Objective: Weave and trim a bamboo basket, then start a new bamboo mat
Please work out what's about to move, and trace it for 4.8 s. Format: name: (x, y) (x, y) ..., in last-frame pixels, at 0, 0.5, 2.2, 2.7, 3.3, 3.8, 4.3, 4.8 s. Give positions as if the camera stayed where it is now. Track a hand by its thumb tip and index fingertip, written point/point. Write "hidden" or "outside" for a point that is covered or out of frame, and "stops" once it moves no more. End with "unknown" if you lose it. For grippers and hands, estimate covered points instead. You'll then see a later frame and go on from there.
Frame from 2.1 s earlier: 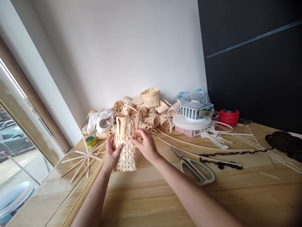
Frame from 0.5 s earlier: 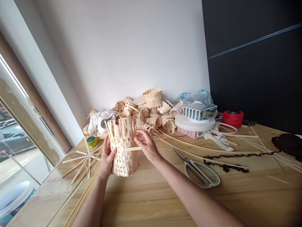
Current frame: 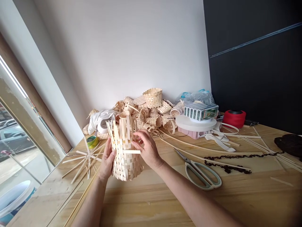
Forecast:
unfinished woven bamboo basket: (126, 154) (127, 154) (125, 153) (125, 153) (130, 152) (136, 146) (136, 147) (135, 152)
left hand: (115, 149)/(109, 137) (127, 152)/(114, 135) unknown
right hand: (133, 141)/(132, 135) (134, 141)/(133, 136) (132, 142)/(132, 137) (133, 142)/(134, 140) (133, 142)/(133, 136) (137, 143)/(136, 131) (136, 145)/(135, 132) (137, 138)/(136, 134)

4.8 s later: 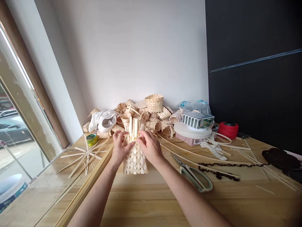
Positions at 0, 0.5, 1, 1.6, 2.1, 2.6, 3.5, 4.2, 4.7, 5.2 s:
left hand: (134, 142)/(129, 135) (133, 145)/(126, 138) (132, 147)/(126, 141) (129, 142)/(127, 140) (129, 144)/(127, 147) (129, 150)/(129, 154) (121, 147)/(121, 148) unknown
right hand: (138, 138)/(137, 134) (136, 140)/(136, 141) (135, 142)/(135, 144) (136, 144)/(135, 142) (135, 143)/(135, 145) (136, 150)/(138, 154) (152, 149)/(149, 144) (138, 150)/(135, 150) (140, 147)/(136, 147) (132, 145)/(129, 147)

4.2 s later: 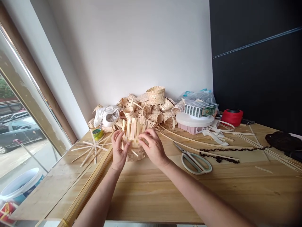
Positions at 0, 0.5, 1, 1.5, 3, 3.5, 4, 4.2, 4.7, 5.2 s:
right hand: (140, 140)/(137, 139) (142, 136)/(138, 136) (135, 135)/(132, 137) (135, 135)/(133, 140) (143, 139)/(139, 139) (144, 137)/(141, 136) (141, 132)/(137, 130) (137, 130)/(137, 133) (140, 129)/(143, 135) (141, 131)/(142, 136)

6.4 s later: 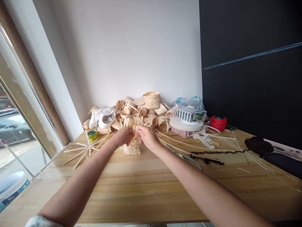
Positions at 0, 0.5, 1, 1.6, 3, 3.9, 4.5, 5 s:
unfinished woven bamboo basket: (133, 139) (132, 140) (132, 139) (133, 138) (138, 131) (136, 140) (141, 147) (144, 148)
right hand: (138, 130)/(138, 136) (139, 131)/(136, 133) (141, 137)/(137, 137) (139, 134)/(136, 136) (143, 138)/(149, 128) (152, 132)/(151, 130) (153, 129)/(147, 129) (151, 129)/(148, 131)

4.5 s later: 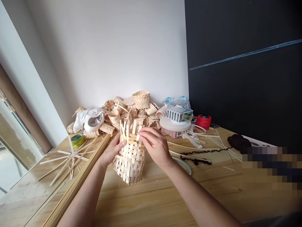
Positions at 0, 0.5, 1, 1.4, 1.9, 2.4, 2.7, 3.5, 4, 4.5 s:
unfinished woven bamboo basket: (129, 156) (133, 156) (131, 156) (130, 160) (127, 165) (127, 166) (127, 167) (123, 172) stops
right hand: (142, 134)/(135, 134) (140, 133)/(136, 136) (139, 135)/(135, 138) (136, 136)/(133, 141) (133, 141)/(134, 147) (135, 143)/(131, 145) (132, 145)/(134, 152) (129, 148)/(133, 157) (130, 149)/(128, 154) (132, 149)/(128, 156)

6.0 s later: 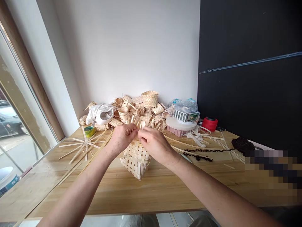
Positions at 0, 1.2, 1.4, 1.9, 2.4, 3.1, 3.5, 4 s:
left hand: (135, 130)/(135, 135) (138, 132)/(140, 132) (138, 132)/(141, 131) (139, 132)/(138, 125) (137, 137)/(136, 137) (137, 139)/(135, 139) (136, 142)/(134, 137) (135, 144)/(136, 137)
right hand: (144, 136)/(142, 143) (144, 135)/(138, 138) (142, 137)/(137, 138) (144, 139)/(142, 144) (144, 138)/(139, 142) (145, 140)/(141, 144) (145, 140)/(141, 145) (149, 141)/(143, 146)

